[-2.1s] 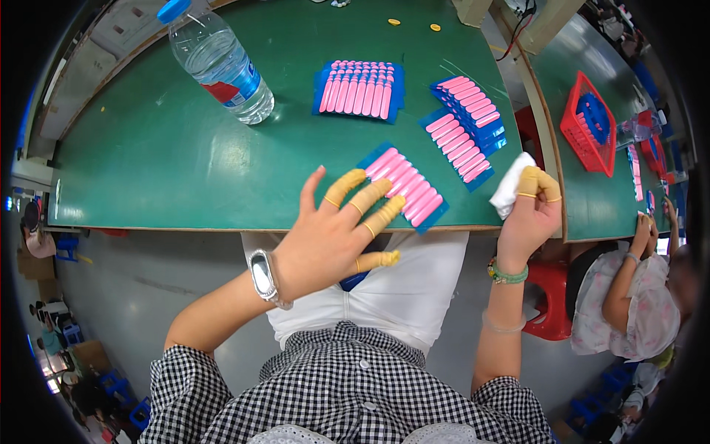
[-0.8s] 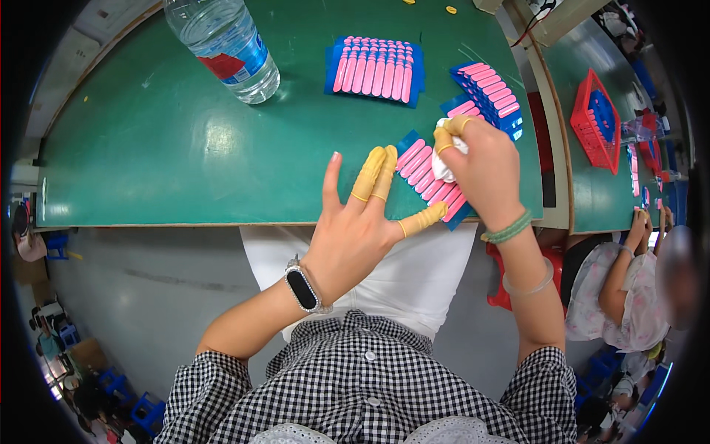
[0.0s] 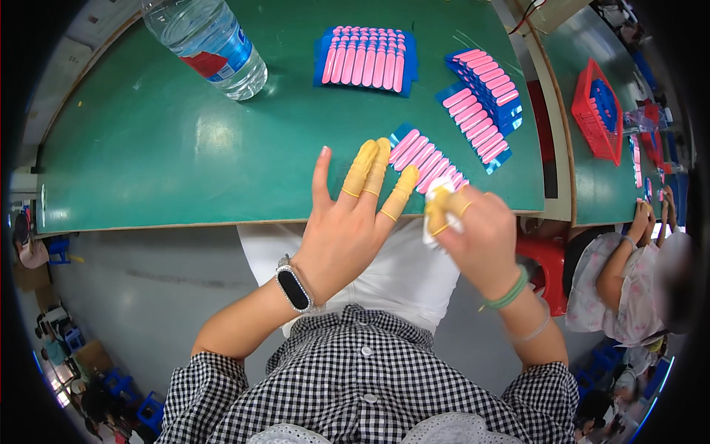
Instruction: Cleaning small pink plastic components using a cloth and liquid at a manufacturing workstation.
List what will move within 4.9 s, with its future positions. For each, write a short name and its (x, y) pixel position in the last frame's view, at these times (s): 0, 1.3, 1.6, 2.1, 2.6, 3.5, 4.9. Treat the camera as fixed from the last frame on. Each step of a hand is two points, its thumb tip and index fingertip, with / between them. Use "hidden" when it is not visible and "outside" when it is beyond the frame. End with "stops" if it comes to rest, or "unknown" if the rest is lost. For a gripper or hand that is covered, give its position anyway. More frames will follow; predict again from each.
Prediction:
white cleaning cloth: (439, 206) (543, 156) (539, 156) (392, 166) (390, 161) (430, 144) (524, 162)
blue sheet of pink pieces: (427, 164) (490, 75) (490, 75) (490, 75) (490, 75) (490, 75) hidden
blue sheet of pink pieces: (363, 68) (359, 57) (382, 119) (400, 153) (401, 151) (419, 157) (491, 75)
left hand: (382, 215)/(406, 172) (454, 89)/(450, 43) (384, 181)/(377, 134) (401, 225)/(428, 190) (401, 220)/(432, 192) (399, 221)/(403, 160) (476, 100)/(468, 69)
right hand: (431, 218)/(439, 212) (563, 148)/(562, 145) (559, 147)/(556, 143) (392, 141)/(400, 133) (390, 147)/(399, 141) (430, 145)/(441, 139) (536, 151)/(543, 149)

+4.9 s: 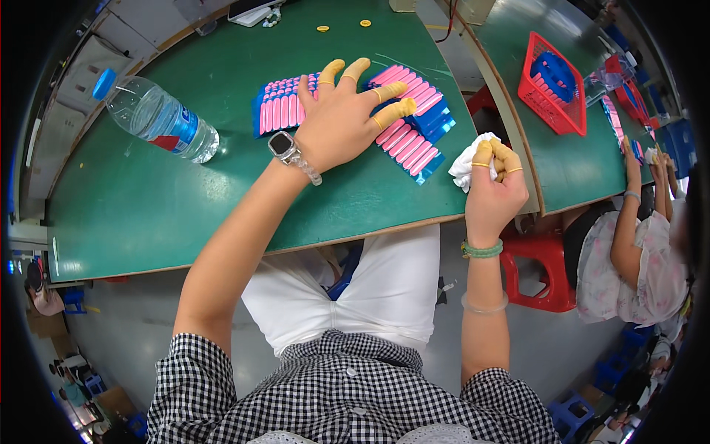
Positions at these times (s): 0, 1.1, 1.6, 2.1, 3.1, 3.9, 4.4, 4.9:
white cleaning cloth: (469, 163) (331, 163) (354, 169) (353, 177) (370, 215) (481, 161) (469, 159) (462, 161)
blue sheet of pink pieces: (288, 112) (344, 195) (345, 194) (341, 190) (343, 187) (424, 193) (410, 86) (410, 86)
blue sheet of pink pieces: hidden (288, 120) (288, 120) (288, 120) (288, 120) (288, 120) (288, 120) (324, 182)
left hand: (400, 117)/(392, 88) (346, 243)/(354, 217) (340, 241)/(361, 217) (335, 239)/(364, 221) (332, 244)/(333, 202) (402, 242)/(404, 196) (391, 112)/(390, 79) (325, 238)/(309, 188)
right hand: (479, 148)/(488, 144) (324, 155)/(332, 146) (348, 164)/(355, 151) (350, 176)/(358, 164) (371, 231)/(379, 223) (500, 141)/(498, 137) (491, 147)/(491, 145) (477, 144)/(478, 136)

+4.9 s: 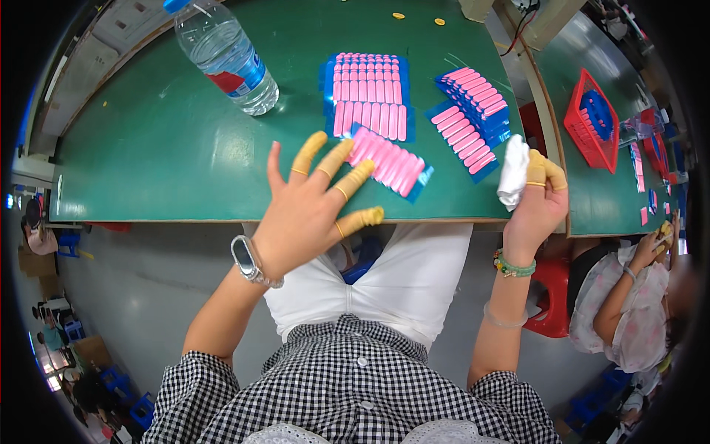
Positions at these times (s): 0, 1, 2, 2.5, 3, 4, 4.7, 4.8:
white cleaning cloth: (513, 172) (368, 188) (379, 156) (378, 177) (411, 151) (415, 216) (539, 241) (536, 239)
blue sheet of pink pieces: (387, 162) (379, 189) (382, 177) (388, 169) (397, 176) (397, 172) (478, 73) (475, 84)
left hand: (371, 219)/(363, 166) (385, 239)/(407, 214) (385, 233)/(410, 209) (380, 226)/(408, 207) (381, 232)/(400, 192) (385, 236)/(391, 187) (475, 105)/(467, 75) (457, 102)/(445, 77)
right hand: (530, 159)/(531, 153) (366, 162)/(373, 151) (391, 174)/(390, 141) (401, 196)/(387, 173) (432, 169)/(419, 146) (429, 248)/(429, 225) (545, 245)/(545, 231) (543, 242)/(542, 229)

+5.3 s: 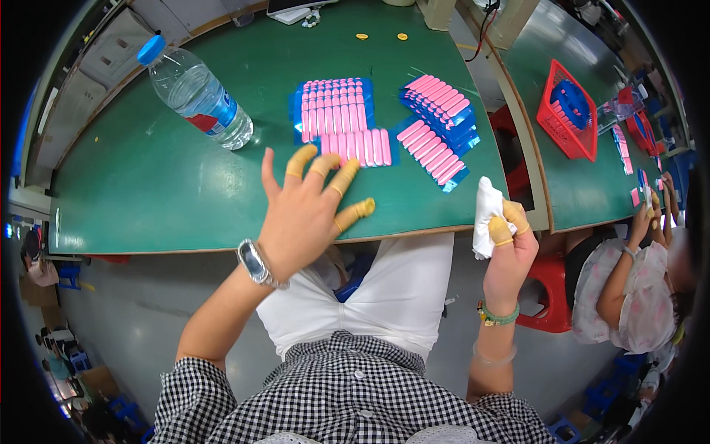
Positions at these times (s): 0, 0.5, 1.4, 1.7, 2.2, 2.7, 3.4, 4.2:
white cleaning cloth: (487, 216) (349, 182) (346, 192) (350, 202) (366, 163) (361, 193) (370, 205) (397, 172)
blue sheet of pink pieces: (356, 149) (352, 177) (352, 179) (356, 181) (367, 189) (359, 182) (367, 182) (368, 180)
left hand: (361, 206)/(347, 162) (366, 253)/(378, 215) (362, 247)/(385, 217) (361, 249)/(385, 217) (359, 241)/(383, 216) (361, 243)/(341, 191) (361, 244)/(352, 195) (359, 240)/(362, 197)
right hand: (491, 221)/(492, 199) (359, 199)/(350, 177) (360, 197)/(368, 187) (371, 214)/(373, 206) (379, 188)/(377, 174) (374, 212)/(380, 204) (390, 221)/(389, 210) (409, 201)/(410, 188)

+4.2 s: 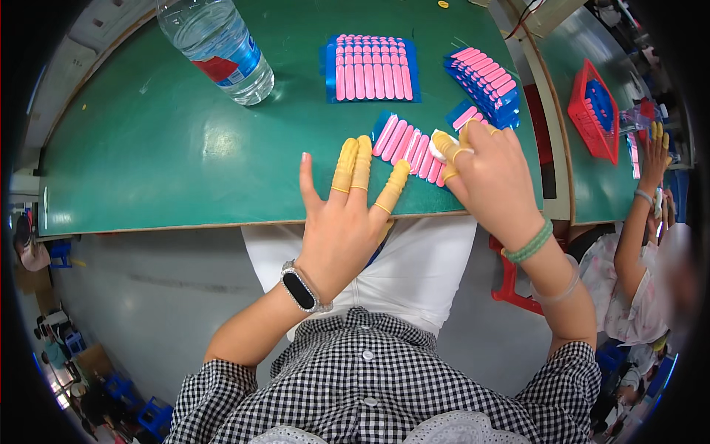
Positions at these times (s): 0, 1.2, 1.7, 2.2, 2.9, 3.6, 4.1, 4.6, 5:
white cleaning cloth: (440, 147) (437, 202) (442, 200) (544, 159) (532, 161) (531, 159) (530, 160) (530, 162) (465, 151)
clear bottle with blue cap: (219, 47) (219, 47) (219, 47) (219, 47) (219, 47) (219, 47) (219, 47) (219, 47) (273, 58)
blue sheet of pink pieces: (412, 151) (416, 154) (416, 150) (511, 179) (522, 100) (483, 69) (477, 77) (486, 78) (486, 78)
left hand: (388, 214)/(399, 168) (387, 216)/(416, 178) (393, 215)/(413, 174) (477, 220)/(492, 180) (523, 108)/(509, 94) (475, 92)/(477, 36) (434, 85)/(483, 65) (187, 33)/(102, 16) (305, 93)/(247, 13)
right hand: (451, 179)/(453, 165) (444, 231)/(450, 216) (444, 219)/(457, 211) (559, 159)/(557, 139) (545, 160)/(547, 139) (540, 158)/(544, 138) (538, 158)/(543, 139) (545, 160)/(544, 141) (500, 144)/(476, 121)

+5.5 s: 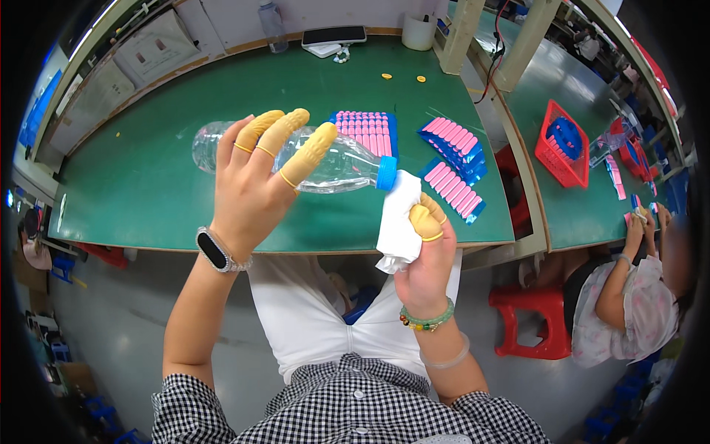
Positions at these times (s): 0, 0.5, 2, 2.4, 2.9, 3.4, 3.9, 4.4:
white cleaning cloth: (399, 221) (402, 207) (427, 183) (434, 192) (407, 189) (371, 202) (381, 199) (385, 180)
clear bottle with blue cap: (294, 158) (282, 151) (265, 92) stops
blue sheet of pink pieces: (366, 144) (366, 144) (366, 144) (366, 144) (388, 219) (382, 220) (391, 220) (391, 216)
left hand: (292, 173)/(317, 136) (294, 164)/(327, 152) (290, 87)/(255, 59) (348, 175)/(331, 128) (379, 282)/(385, 231) (372, 265)/(392, 239) (377, 265)/(402, 237) (375, 259)/(404, 239)
right hand: (422, 212)/(411, 188) (423, 198)/(406, 177) (441, 175)/(436, 161) (445, 185)/(445, 171) (409, 180)/(406, 164) (367, 206)/(377, 197) (378, 198)/(384, 187) (383, 186)/(388, 171)

